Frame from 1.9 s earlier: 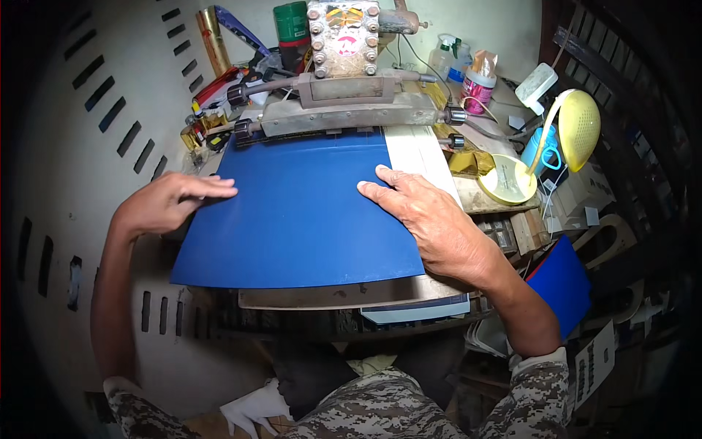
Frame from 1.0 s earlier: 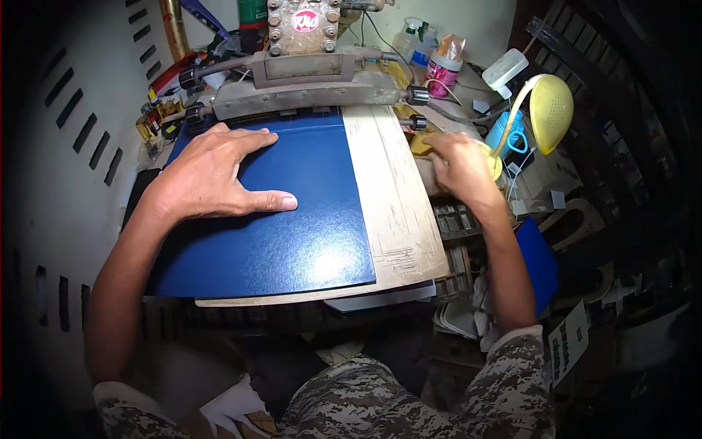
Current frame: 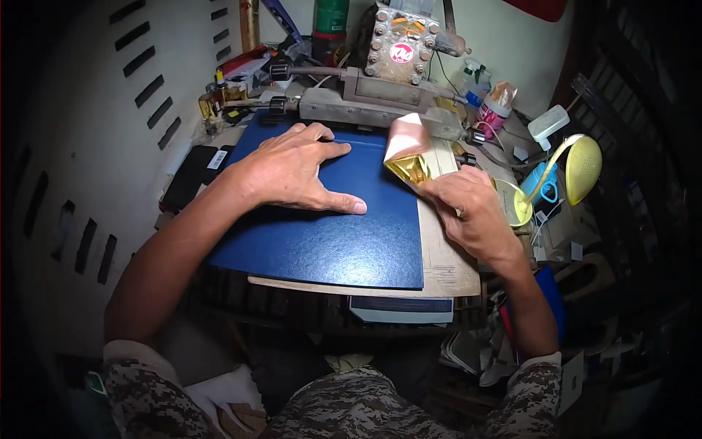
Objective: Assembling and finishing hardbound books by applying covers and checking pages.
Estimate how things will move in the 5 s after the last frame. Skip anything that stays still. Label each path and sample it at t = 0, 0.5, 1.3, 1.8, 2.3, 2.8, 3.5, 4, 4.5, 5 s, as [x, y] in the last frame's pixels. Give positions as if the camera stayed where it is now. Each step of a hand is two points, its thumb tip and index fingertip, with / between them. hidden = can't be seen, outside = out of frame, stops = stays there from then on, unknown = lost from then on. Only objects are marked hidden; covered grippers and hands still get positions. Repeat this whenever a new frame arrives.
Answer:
gold foil strip: [407, 150] [365, 192] [368, 186] [409, 139] [380, 184] [386, 175] [392, 185] [411, 158] [401, 175] [377, 154]
left hand: [355, 211]/[335, 147] [350, 211]/[338, 149] [349, 210]/[340, 148] [364, 213]/[344, 149] [356, 212]/[337, 149] [361, 208]/[340, 147] [359, 208]/[349, 167] [363, 207]/[345, 166] [361, 208]/[341, 151] [364, 205]/[339, 148]
right hand: [446, 202]/[425, 187] [400, 209]/[380, 184] [400, 222]/[397, 198] [445, 175]/[420, 147] [424, 280]/[399, 286] [428, 182]/[423, 171] [431, 185]/[431, 181] [478, 176]/[476, 170] [470, 202]/[473, 186] [377, 194]/[395, 163]

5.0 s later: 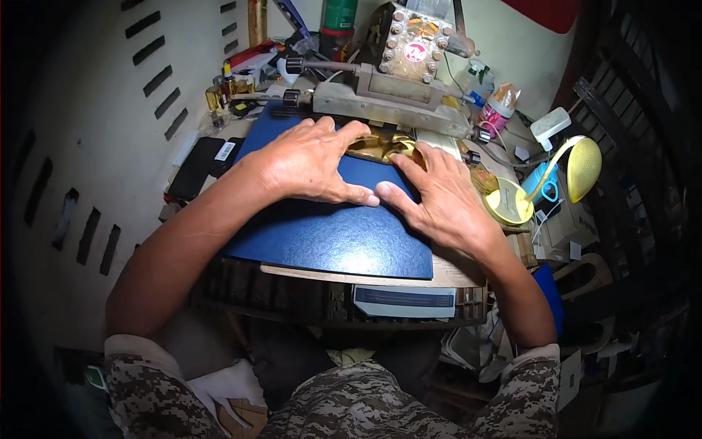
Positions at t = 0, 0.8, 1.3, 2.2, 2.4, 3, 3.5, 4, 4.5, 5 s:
gold foil strip: [384, 147] [377, 136] [364, 128] [356, 124] stops
metal stamping press lever: [460, 16] [460, 16] [460, 16] [460, 16] [460, 16] [460, 16] [458, 11] [480, 11] [488, 7] [475, 10]
left hand: [371, 197]/[345, 141] [372, 197]/[343, 138] [375, 202]/[337, 136] stops
right hand: [383, 186]/[400, 157] [393, 175]/[412, 149] [391, 173]/[411, 146] [391, 160]/[411, 140] [391, 159]/[410, 140] [474, 34]/[483, 33] outside outside unknown

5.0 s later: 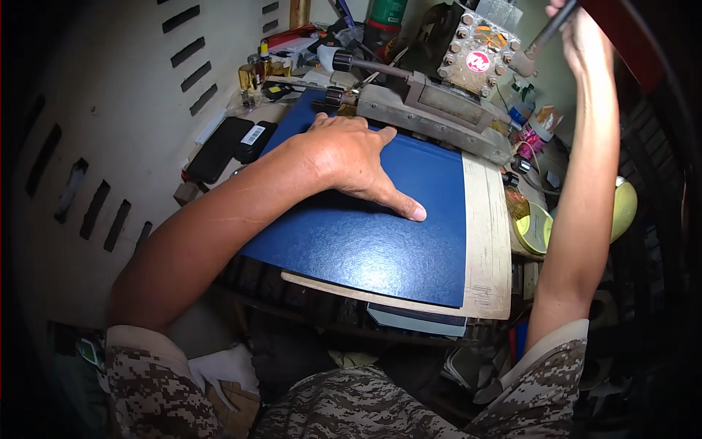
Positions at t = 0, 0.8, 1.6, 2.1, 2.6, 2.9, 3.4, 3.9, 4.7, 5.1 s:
blue hardbound book cover: [367, 204] [366, 202] [369, 203] [370, 204] [369, 205] [362, 220] [339, 275] [348, 243] [347, 238] [332, 299]
gold foil strip: [408, 131] [408, 131] [410, 141] [427, 148] [479, 168] [508, 188] [503, 192] [506, 199] [515, 207] [515, 207]
metal stamping press lever: [543, 34] [523, 36] stops
left hand: [414, 219]/[378, 135] [411, 223]/[375, 147] [413, 225]/[375, 165] [413, 222]/[373, 154] [411, 216]/[367, 148] [409, 238]/[367, 164] [390, 315]/[356, 223] [391, 315]/[399, 246] [389, 307]/[403, 249] [251, 289]/[196, 241]

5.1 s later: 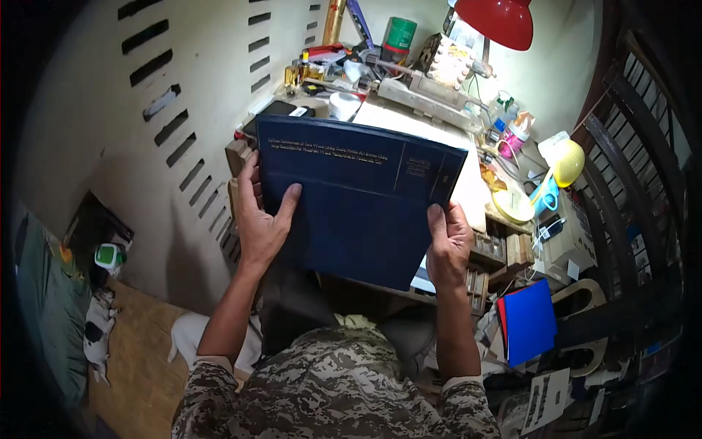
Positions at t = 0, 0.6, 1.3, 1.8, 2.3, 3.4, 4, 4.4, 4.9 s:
blue hardbound book cover: [355, 200] [318, 253] [324, 257] [326, 260] [326, 260] [304, 250] [307, 251] [242, 288] [235, 316]
left hand: [298, 187]/[261, 155] [229, 211]/[229, 222] [236, 211]/[240, 224] [242, 212]/[256, 228] [240, 212]/[257, 227] [222, 217]/[243, 215] [224, 216]/[240, 209] [169, 230]/[186, 222] [184, 262]/[202, 268]
right hand: [432, 211]/[424, 202] [407, 253]/[398, 241] [407, 261]/[401, 248] [409, 262]/[403, 249] [407, 262]/[403, 245] [372, 282]/[379, 232] [370, 286]/[373, 246] [290, 326]/[290, 284] [344, 304]/[344, 279]

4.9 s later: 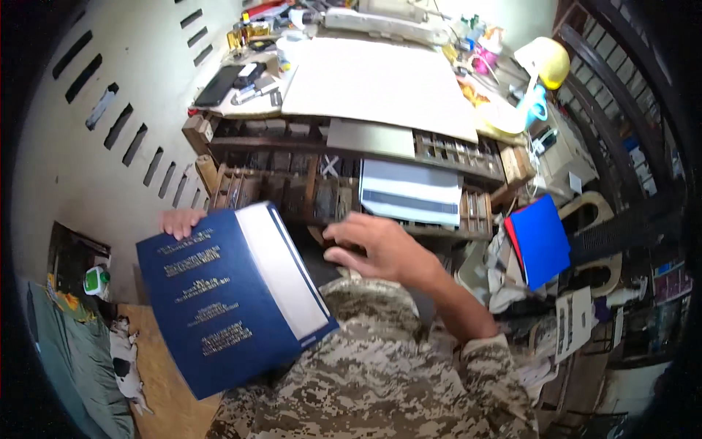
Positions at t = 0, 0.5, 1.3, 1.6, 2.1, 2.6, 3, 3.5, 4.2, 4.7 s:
blue hardbound book cover: [228, 299] [256, 284] [272, 292] [290, 280] [285, 281] [258, 280] [250, 285] [274, 288] [275, 278] [253, 300]
left hand: [163, 259]/[181, 259] [197, 200]/[208, 211] [222, 229]/[233, 225] [211, 268]/[226, 260] [222, 290]/[231, 280] [191, 276]/[212, 265] [180, 285]/[199, 268] [172, 299]/[191, 278] [186, 292]/[208, 284] [189, 289]/[208, 283]
right hand: [336, 253]/[330, 226] [351, 245]/[350, 216] [344, 264]/[343, 252] [362, 240]/[360, 226] [390, 256]/[391, 223] [382, 282]/[397, 238] [369, 304]/[378, 261] [389, 248]/[383, 229] [343, 280]/[338, 272] [329, 312]/[311, 292]

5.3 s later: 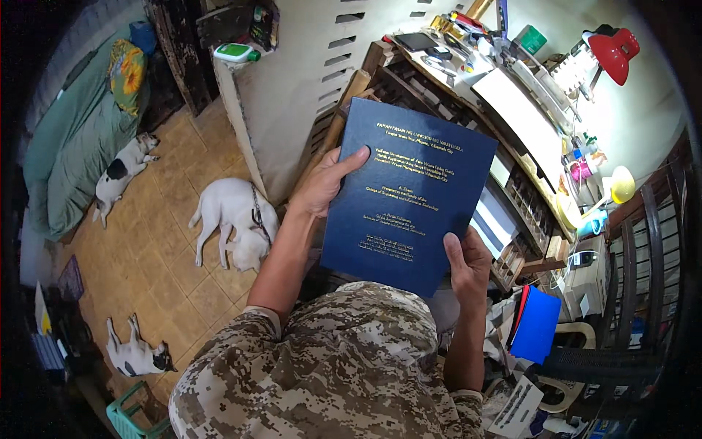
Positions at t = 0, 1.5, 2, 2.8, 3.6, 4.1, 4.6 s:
blue hardbound book cover: [406, 195] [405, 198] [406, 197] [405, 198] [405, 199] [325, 194] [360, 204]
left hand: [365, 152]/[373, 161] [357, 144]/[375, 155] [356, 143]/[376, 156] [354, 144]/[375, 157] [362, 149]/[380, 161] [286, 259]/[313, 263] [316, 157]/[333, 168]
right hand: [450, 239]/[444, 221] [449, 241]/[444, 224] [448, 243]/[443, 226] [449, 243]/[443, 228] [450, 237]/[459, 205] [436, 217]/[423, 205] [422, 221]/[408, 222]

